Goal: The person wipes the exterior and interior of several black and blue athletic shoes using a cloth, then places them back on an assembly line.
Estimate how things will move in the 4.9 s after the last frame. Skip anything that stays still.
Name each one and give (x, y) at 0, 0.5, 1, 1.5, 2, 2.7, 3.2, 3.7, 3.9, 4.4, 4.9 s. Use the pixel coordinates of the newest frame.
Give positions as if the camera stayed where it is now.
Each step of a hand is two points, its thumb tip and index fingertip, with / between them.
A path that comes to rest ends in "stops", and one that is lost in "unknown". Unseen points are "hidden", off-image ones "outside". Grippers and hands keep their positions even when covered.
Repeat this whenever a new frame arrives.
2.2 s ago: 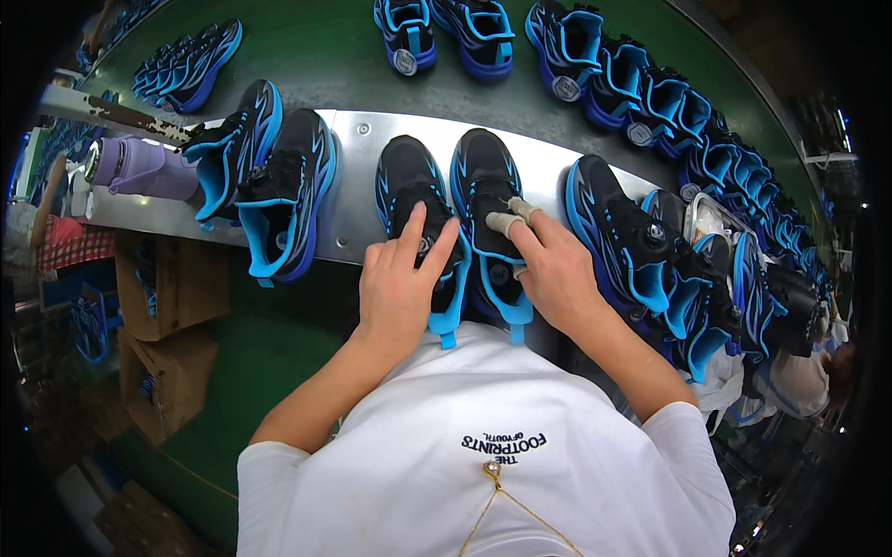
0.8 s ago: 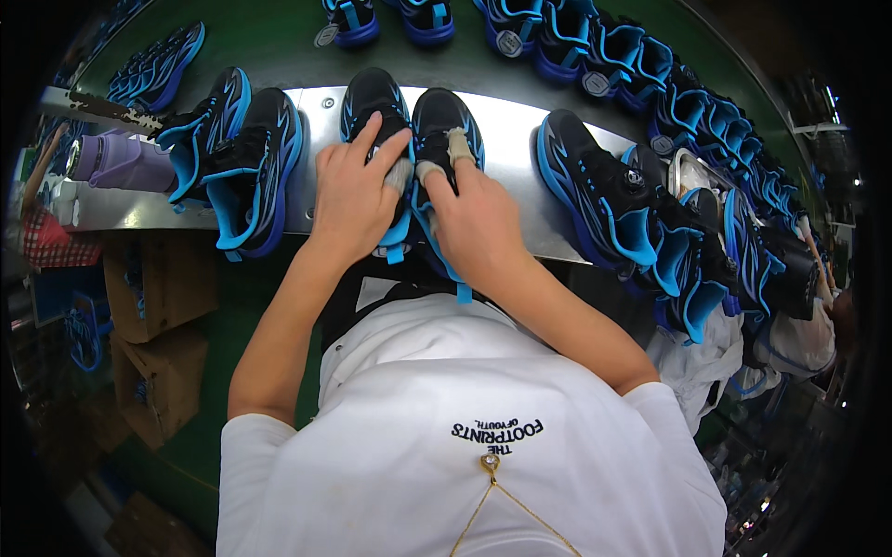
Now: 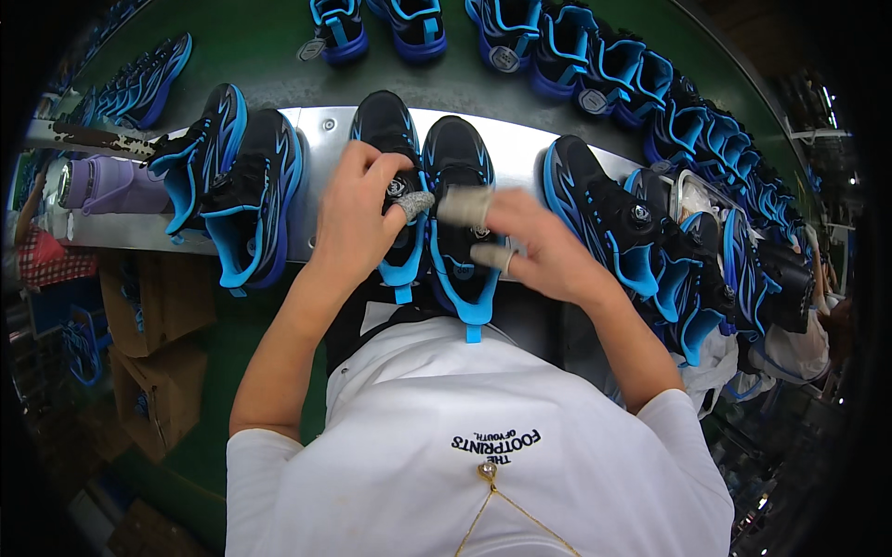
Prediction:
left hand: (401, 197)/(406, 165) (398, 211)/(409, 169) (398, 207)/(412, 162) (397, 214)/(410, 167) (398, 211)/(405, 161) (462, 307)/(477, 287) (462, 281)/(477, 267) (454, 276)/(469, 267) (464, 299)/(481, 285) (400, 207)/(405, 161) (410, 218)/(400, 174)
right hand: (475, 255)/(450, 214) (461, 265)/(448, 233) (470, 270)/(460, 231) (466, 262)/(444, 220) (465, 269)/(445, 201) (469, 254)/(447, 194) (470, 262)/(442, 206) (466, 262)/(445, 207) (458, 250)/(458, 184) (495, 198)/(488, 161) (483, 201)/(470, 171)

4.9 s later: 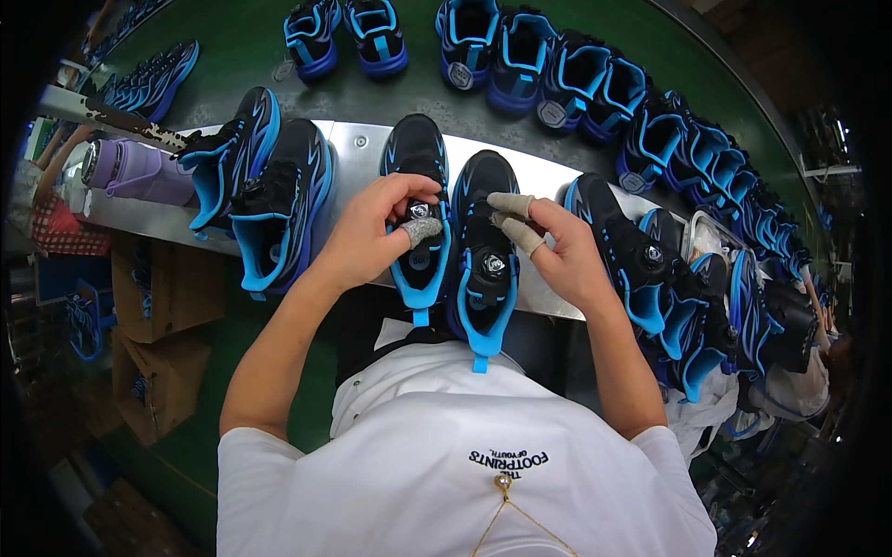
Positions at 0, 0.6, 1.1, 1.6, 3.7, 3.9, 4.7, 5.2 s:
black and blue athletic shoe: (417, 209) (421, 210) (413, 211) (417, 211) (408, 129) (377, 28) (392, 19) (392, 19)
black and blue athletic shoe: (488, 251) (485, 248) (485, 255) (485, 255) (485, 183) (427, 77) (336, 26) (336, 26)
black and blue athletic shoe: (467, 39) (467, 39) (467, 39) (467, 39) (478, 18) (504, 9) (405, 192) (398, 196)
black and blue athletic shoe: (521, 60) (521, 60) (521, 60) (521, 60) (526, 61) (539, 55) (485, 189) (479, 192)
black and blue athletic shoe: (570, 81) (570, 81) (570, 81) (570, 81) (570, 81) (566, 88) (550, 120) (450, 101)
left hand: (435, 238)/(428, 195) (434, 231)/(429, 192) (377, 248)/(392, 238) (407, 231)/(396, 218) (464, 190)/(446, 195) (410, 64)/(399, 67) (410, 261)/(394, 224) (387, 243)/(361, 188)
right hand: (505, 228)/(496, 199) (478, 216)/(466, 194) (445, 223)/(421, 181) (435, 243)/(427, 146) (498, 45)/(513, 45) (520, 4)/(533, 26) (456, 291)/(446, 259) (474, 126)/(483, 60)

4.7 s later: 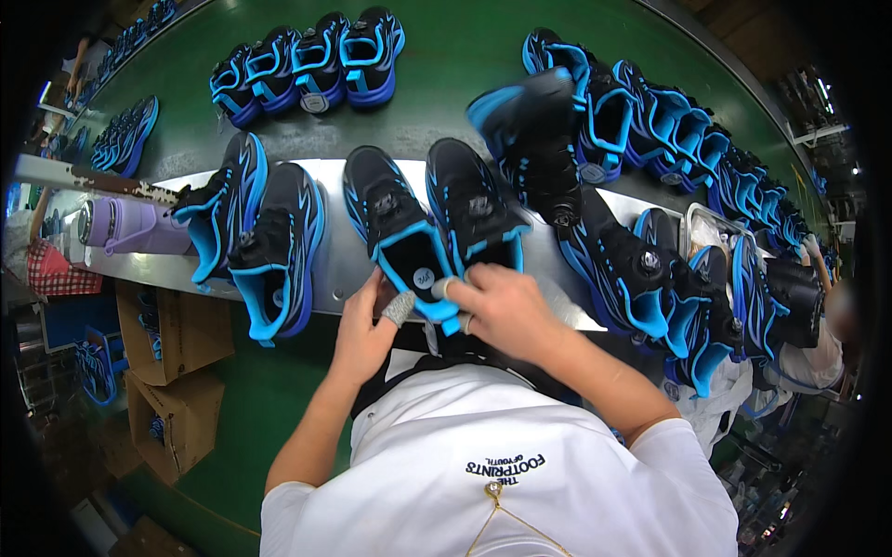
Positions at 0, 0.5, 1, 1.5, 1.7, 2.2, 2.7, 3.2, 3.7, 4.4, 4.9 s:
black and blue athletic shoe: (396, 234) (391, 236) (394, 230) (394, 228) (392, 207) (359, 247) (370, 251) (374, 262) (381, 257) (391, 254) (392, 254)
black and blue athletic shoe: (474, 220) (468, 225) (468, 225) (468, 225) (468, 225) (452, 244) (450, 245) (453, 249) (457, 248) stops
black and blue athletic shoe: (530, 139) (431, 129) (466, 83) (521, 92) (527, 93) (487, 106) stops
left hand: (409, 300)/(390, 264) (385, 284)/(353, 233) (389, 288)/(356, 244) (383, 279)/(350, 235) (388, 261)/(390, 214) (376, 256)/(378, 219) (383, 300)/(406, 250) (382, 255)/(381, 230) (393, 264)/(395, 225) (387, 262)/(391, 214) (394, 265)/(395, 222)
right hand: (457, 325)/(443, 296) (455, 157)/(456, 87) (443, 95)/(448, 71) (506, 112)/(495, 75) (514, 113)/(502, 95) (447, 232)/(444, 206) (460, 293)/(440, 261) (456, 276)/(437, 244) (466, 274)/(449, 256) (470, 272)/(444, 229) (472, 273)/(444, 225)

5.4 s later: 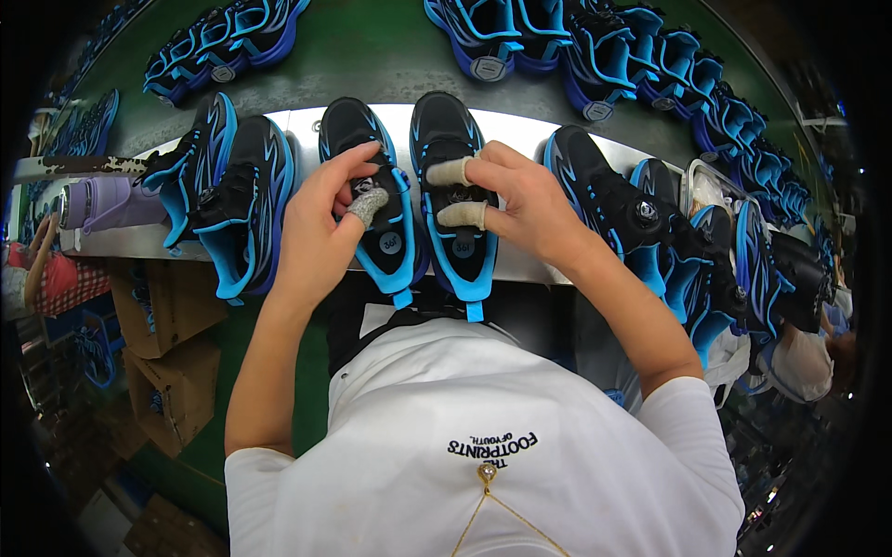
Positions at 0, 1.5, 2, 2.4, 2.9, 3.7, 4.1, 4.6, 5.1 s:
black and blue athletic shoe: (368, 195) (350, 194) (346, 196) (348, 197) (350, 190) (248, 43) stops
black and blue athletic shoe: (453, 195) (429, 193) (429, 191) (431, 193) (437, 191) (303, 39) stops
black and blue athletic shoe: (474, 31) (474, 31) (474, 31) (474, 31) (474, 31) (409, 8) (390, 175) (404, 188) (410, 193)
black and blue athletic shoe: (537, 29) (537, 29) (537, 29) (537, 29) (537, 29) (474, 1) (483, 167) (482, 187) (488, 203)
left hand: (372, 209)/(373, 159) (375, 208)/(364, 158) (373, 219)/(379, 171) (351, 218)/(366, 176) (437, 311)/(461, 266) (431, 59)/(428, 47) (399, 298)/(407, 275) (380, 217)/(412, 169) (412, 252)/(436, 212)
right hand: (459, 219)/(430, 167) (449, 169)/(432, 137) (452, 166)/(436, 142) (451, 222)/(420, 179) (447, 199)/(432, 157) (484, 45)/(466, 14) (496, 289)/(469, 257) (520, 208)/(484, 169) (490, 261)/(486, 242)

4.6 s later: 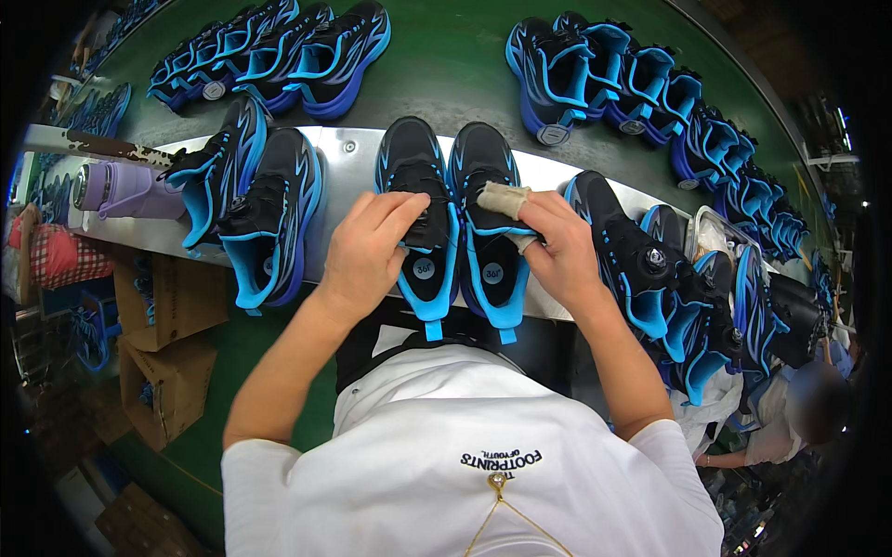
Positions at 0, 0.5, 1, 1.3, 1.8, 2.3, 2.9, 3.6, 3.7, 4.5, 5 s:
black and blue athletic shoe: (418, 216) (423, 220) (429, 226) (432, 227) (434, 229) (437, 234) (432, 234) stops
black and blue athletic shoe: (491, 220) (499, 227) (509, 239) (516, 244) (522, 247) (526, 257) (520, 258) (521, 265) (519, 266) (517, 265) (516, 259)
left hand: (391, 241)/(426, 198) (419, 277)/(445, 241) (425, 252)/(446, 227) (425, 252)/(446, 224) (428, 255)/(443, 222) (420, 256)/(445, 223) (430, 257)/(439, 224) (411, 260)/(442, 239) (406, 259)/(440, 240) (413, 248)/(446, 209) (414, 259)/(449, 229)
right hand: (525, 242)/(494, 203) (493, 291)/(490, 273) (514, 273)/(492, 251) (498, 288)/(492, 276) (529, 275)/(506, 245) (513, 281)/(497, 251) (518, 278)/(495, 241) (506, 274)/(500, 242) (512, 271)/(504, 239) (514, 286)/(496, 243) (525, 281)/(491, 243)

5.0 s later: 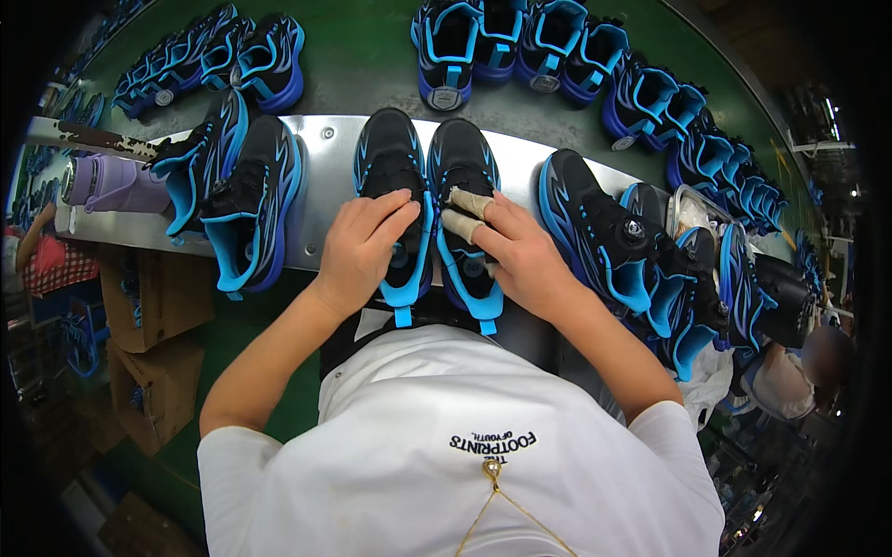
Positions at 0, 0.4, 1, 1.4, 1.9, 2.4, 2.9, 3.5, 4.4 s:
black and blue athletic shoe: (393, 206) (394, 208) (394, 208) (394, 210) (397, 207) (394, 211) (392, 210) (392, 210) (403, 183)
black and blue athletic shoe: (467, 216) (469, 217) (467, 216) (468, 219) (472, 221) (471, 222) (468, 225) (470, 240) (476, 213)
left hand: (381, 237)/(411, 204) (406, 249)/(409, 200) (376, 250)/(410, 202) (401, 226)/(406, 187) (400, 235)/(404, 186) (395, 230)/(408, 186) (478, 272)/(489, 265) (471, 283)/(488, 263) (408, 244)/(415, 220)
right hand: (491, 254)/(452, 214) (489, 245)/(467, 211) (482, 268)/(464, 220) (478, 252)/(461, 218) (483, 253)/(463, 202) (474, 255)/(450, 201) (482, 190)/(455, 173) (479, 262)/(450, 223) (460, 280)/(443, 243)

